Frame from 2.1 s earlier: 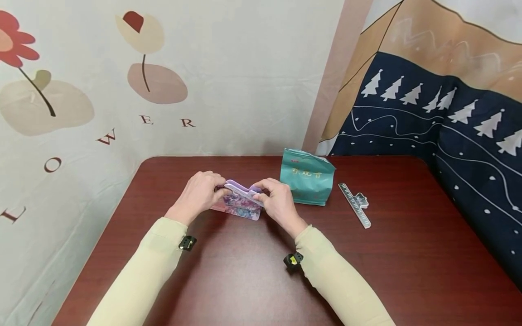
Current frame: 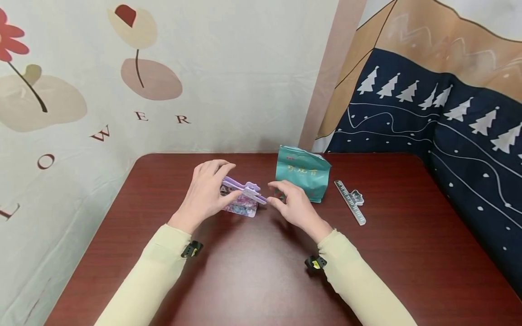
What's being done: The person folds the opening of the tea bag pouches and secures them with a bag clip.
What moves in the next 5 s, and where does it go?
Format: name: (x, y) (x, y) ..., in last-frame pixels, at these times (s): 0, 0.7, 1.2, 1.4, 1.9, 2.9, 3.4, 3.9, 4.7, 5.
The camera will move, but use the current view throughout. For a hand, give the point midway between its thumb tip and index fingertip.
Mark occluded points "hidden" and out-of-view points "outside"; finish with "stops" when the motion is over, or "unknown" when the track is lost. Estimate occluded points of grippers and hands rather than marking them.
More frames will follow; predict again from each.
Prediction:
left hand: (231, 180) (247, 179) (267, 176) (273, 175) (280, 171) (297, 162) (302, 161) (307, 158) stops
right hand: (260, 193) (282, 202) (297, 195) (304, 189) (315, 178) (318, 166) stops

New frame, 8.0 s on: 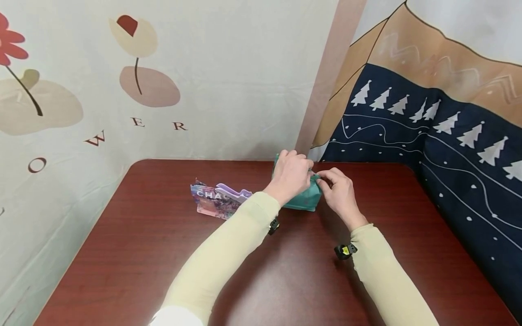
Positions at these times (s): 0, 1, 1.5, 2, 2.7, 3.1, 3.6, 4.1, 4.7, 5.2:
left hand: (304, 172) (294, 171) stops
right hand: (311, 177) (307, 177) (309, 178) (309, 179) (312, 179) (321, 183) (331, 190) (341, 197) (347, 202) (348, 205)

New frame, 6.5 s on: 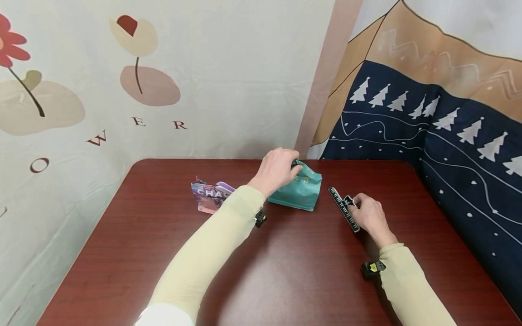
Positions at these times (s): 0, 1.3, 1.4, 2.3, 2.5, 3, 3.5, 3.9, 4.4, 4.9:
black and white bag clip: (345, 208) (351, 200) (350, 199) (349, 191) (347, 189) (344, 182) (342, 183) (341, 182) (336, 181) (336, 180)
right hand: (346, 206) (347, 194) (347, 194) (344, 187) (343, 185) (342, 182) (341, 183) (339, 182) stops

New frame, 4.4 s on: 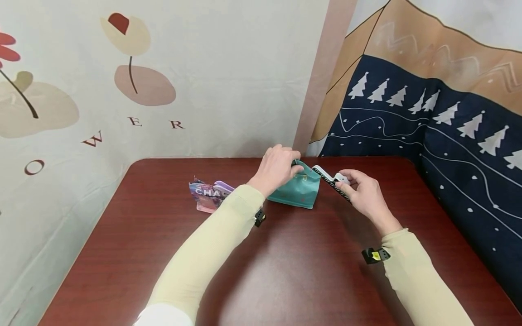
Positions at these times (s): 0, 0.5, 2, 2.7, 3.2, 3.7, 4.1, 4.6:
black and white bag clip: (334, 181) (335, 180) (329, 180) (327, 178) (327, 178) (321, 176) (317, 173) (315, 172)
right hand: (333, 180) (336, 179) (330, 180) (328, 178) (328, 178) (324, 176) (320, 172) (319, 171)

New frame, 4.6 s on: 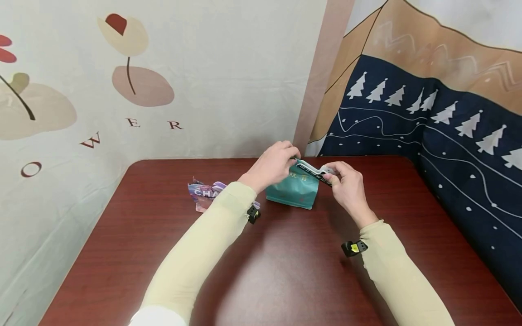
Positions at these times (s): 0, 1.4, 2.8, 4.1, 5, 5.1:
black and white bag clip: (314, 172) (309, 169) (306, 167) (305, 165) stops
left hand: (290, 161) (281, 158) (282, 158) (271, 159) (277, 155) (276, 155)
right hand: (318, 171) (313, 169) (311, 167) (309, 164) stops

